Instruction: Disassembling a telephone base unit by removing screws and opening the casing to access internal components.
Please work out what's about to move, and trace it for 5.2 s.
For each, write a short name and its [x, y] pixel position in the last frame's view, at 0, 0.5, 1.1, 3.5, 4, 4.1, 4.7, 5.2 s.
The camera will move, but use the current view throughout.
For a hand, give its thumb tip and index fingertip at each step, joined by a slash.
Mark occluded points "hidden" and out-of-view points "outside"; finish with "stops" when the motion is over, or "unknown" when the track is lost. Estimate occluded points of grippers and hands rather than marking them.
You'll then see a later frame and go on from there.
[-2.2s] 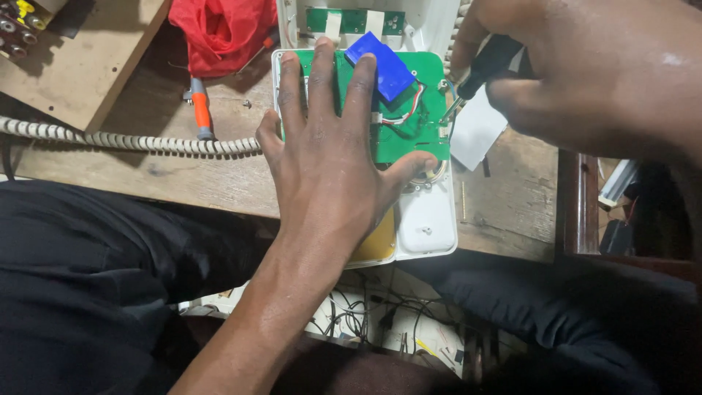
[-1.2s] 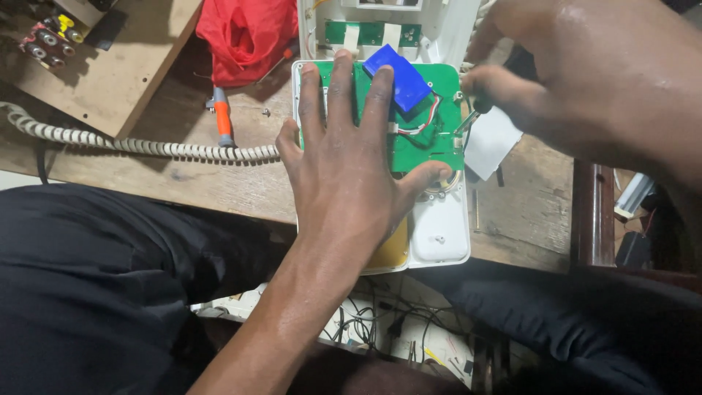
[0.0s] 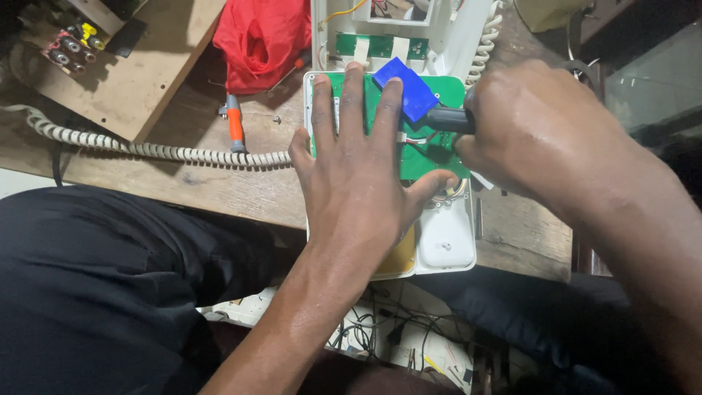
black-handled screwdriver: [451, 120] [444, 112] [445, 111] hidden hidden hidden [573, 94] [546, 87]
right hand: [487, 144]/[501, 141] [464, 147]/[486, 142] [464, 147]/[491, 147] unknown

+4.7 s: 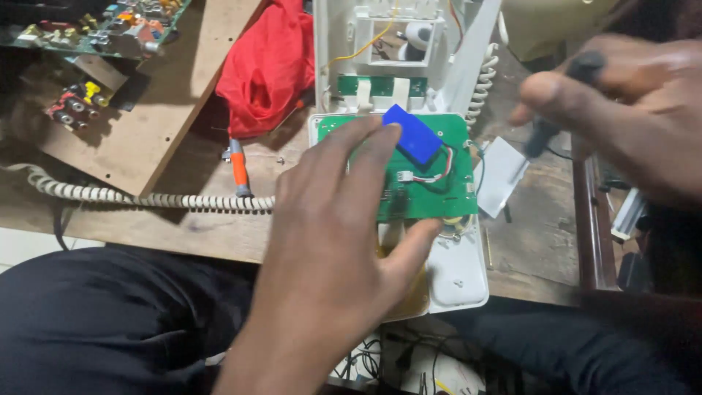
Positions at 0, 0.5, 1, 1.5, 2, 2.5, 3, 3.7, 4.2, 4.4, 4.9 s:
black-handled screwdriver: [548, 126] [522, 120] [521, 141] [534, 137] [534, 103] [472, 168] [470, 150] [527, 139] [553, 88] [530, 105] [521, 108]
green circuit board with blue battery: [397, 167] [397, 167] [397, 167] [397, 167] [397, 167] [397, 167] [397, 167] [426, 169] [416, 167] [422, 168] [423, 170]
left hand: [429, 229]/[395, 134] [437, 206]/[409, 130] [435, 206]/[408, 132] [433, 205]/[407, 132] [433, 207]/[408, 131] [435, 207]/[410, 131] [435, 206]/[410, 131] [437, 204]/[428, 115] [427, 235]/[450, 97] [423, 224]/[454, 95] [425, 225]/[444, 97]
right hand: [531, 95]/[533, 117] [502, 111]/[520, 116] [526, 160]/[511, 140] [485, 166]/[506, 125] [479, 149]/[489, 75] [493, 188]/[500, 181] [482, 172]/[501, 186] [518, 169]/[531, 171] [512, 107]/[506, 123] [505, 124]/[496, 132] [479, 126]/[475, 139]

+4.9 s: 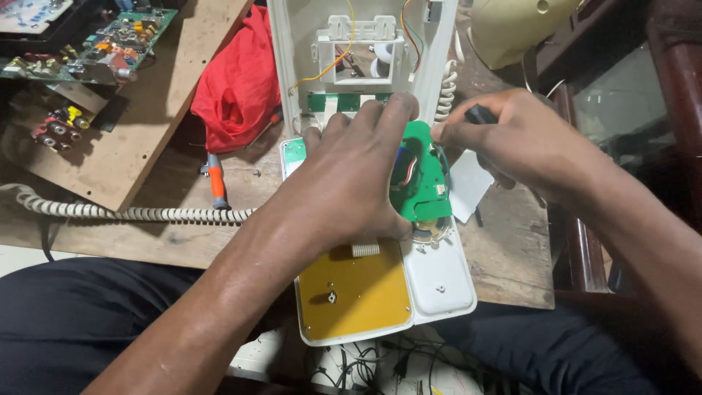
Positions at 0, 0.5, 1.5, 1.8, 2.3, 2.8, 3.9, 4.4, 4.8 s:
black-handled screwdriver: [480, 118] [476, 158] [465, 159] [463, 156] [462, 155] [463, 128] [462, 155] stops
green circuit board with blue battery: [408, 178] [406, 178] [365, 174] [366, 172] [369, 177] [373, 183] [370, 180] stops
white telephone casing: [362, 49] [362, 49] [362, 49] [362, 49] [362, 49] [362, 49] [362, 49] [345, 21] [347, 25]
left hand: [396, 236]/[406, 111] [395, 240]/[420, 101] [291, 243]/[306, 120] [293, 243]/[306, 107] [325, 226]/[304, 116] [309, 148]/[301, 155] [287, 122]/[285, 45] [293, 126]/[291, 113] [294, 130]/[293, 113]
right hand: [442, 137]/[441, 149] [444, 137]/[437, 140] [435, 136]/[429, 136] [436, 131]/[429, 136] [438, 126]/[428, 128] [434, 134]/[422, 128] [431, 132]/[421, 134] stops

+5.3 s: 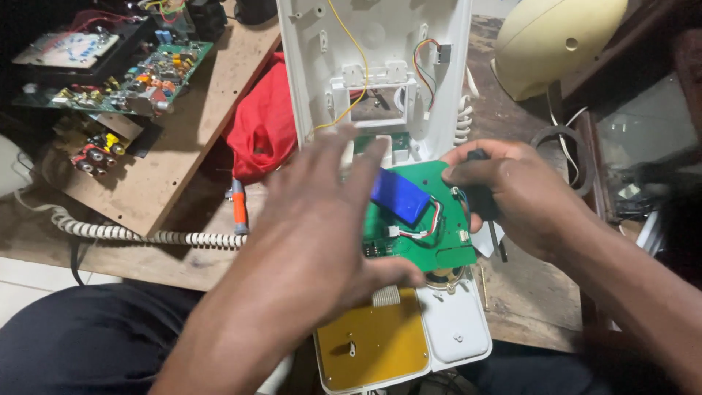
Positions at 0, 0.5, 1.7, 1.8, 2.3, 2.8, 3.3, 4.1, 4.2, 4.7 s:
black-handled screwdriver: [483, 200] [481, 200] [457, 120] [455, 118] [459, 127] [455, 131] [438, 160] [443, 155] [443, 155] [422, 157]
green circuit board with blue battery: [395, 222] [401, 225] [380, 228] stops
left hand: [411, 283]/[375, 143] [414, 284]/[382, 177] [321, 119]/[308, 113] [313, 109]/[315, 112] [312, 98]/[326, 113] [293, 85]/[326, 106] [300, 89]/[329, 131] [315, 141]/[315, 116] stops
right hand: [456, 176]/[443, 174] [452, 177]/[439, 173] [434, 133]/[438, 119] [434, 132]/[440, 116] [439, 137]/[444, 123] [439, 139]/[443, 123] [436, 171]/[434, 145] [442, 167]/[442, 142] [441, 167]/[441, 145] [428, 155]/[453, 185]

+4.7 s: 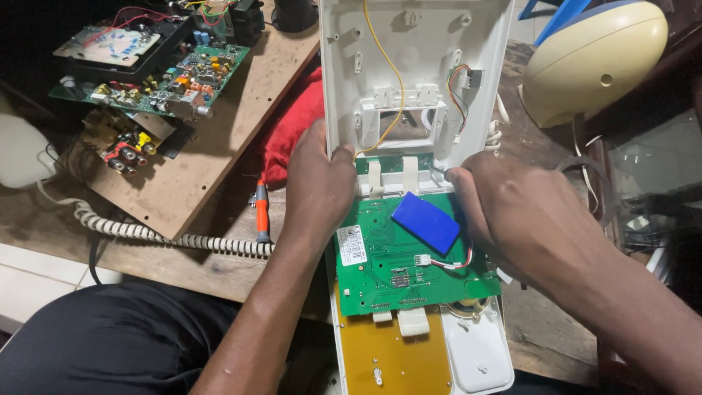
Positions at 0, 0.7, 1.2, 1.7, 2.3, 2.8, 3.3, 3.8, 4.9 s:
black-handled screwdriver: [452, 176] [461, 173] [466, 171] [464, 172] [468, 171] [459, 179] [453, 187] [462, 180] [466, 178]
white telephone casing: [410, 86] [408, 85] [406, 88] [405, 88] [405, 88] [403, 87] [403, 85] [403, 86] [395, 85]
right hand: [459, 174]/[481, 206] [453, 195]/[451, 169] [467, 183]/[477, 162] [466, 184]/[477, 168] [466, 182]/[478, 167] [464, 194]/[461, 169] [437, 211]/[474, 216] [461, 191]/[492, 209] [463, 189]/[460, 150]

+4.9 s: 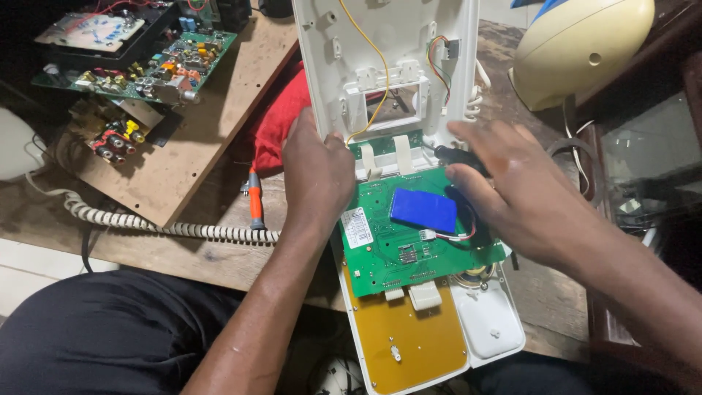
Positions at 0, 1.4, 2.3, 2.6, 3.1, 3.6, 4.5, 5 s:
black-handled screwdriver: [458, 157] [453, 166] [441, 161] [451, 154] [463, 166] [461, 166] [463, 165] [576, 76]
left hand: [332, 137]/[333, 119] [334, 137]/[335, 117] [335, 137]/[334, 116] [336, 136]/[335, 118] [334, 137]/[334, 117] [334, 137]/[332, 116] [335, 136]/[335, 118] [272, 185]/[246, 191]
right hand: [456, 167]/[452, 131] [452, 188]/[481, 218] [446, 184]/[458, 166] [463, 177]/[474, 191] [473, 173]/[484, 170] [469, 175]/[483, 177] [472, 173]/[486, 175] [596, 91]/[602, 95]

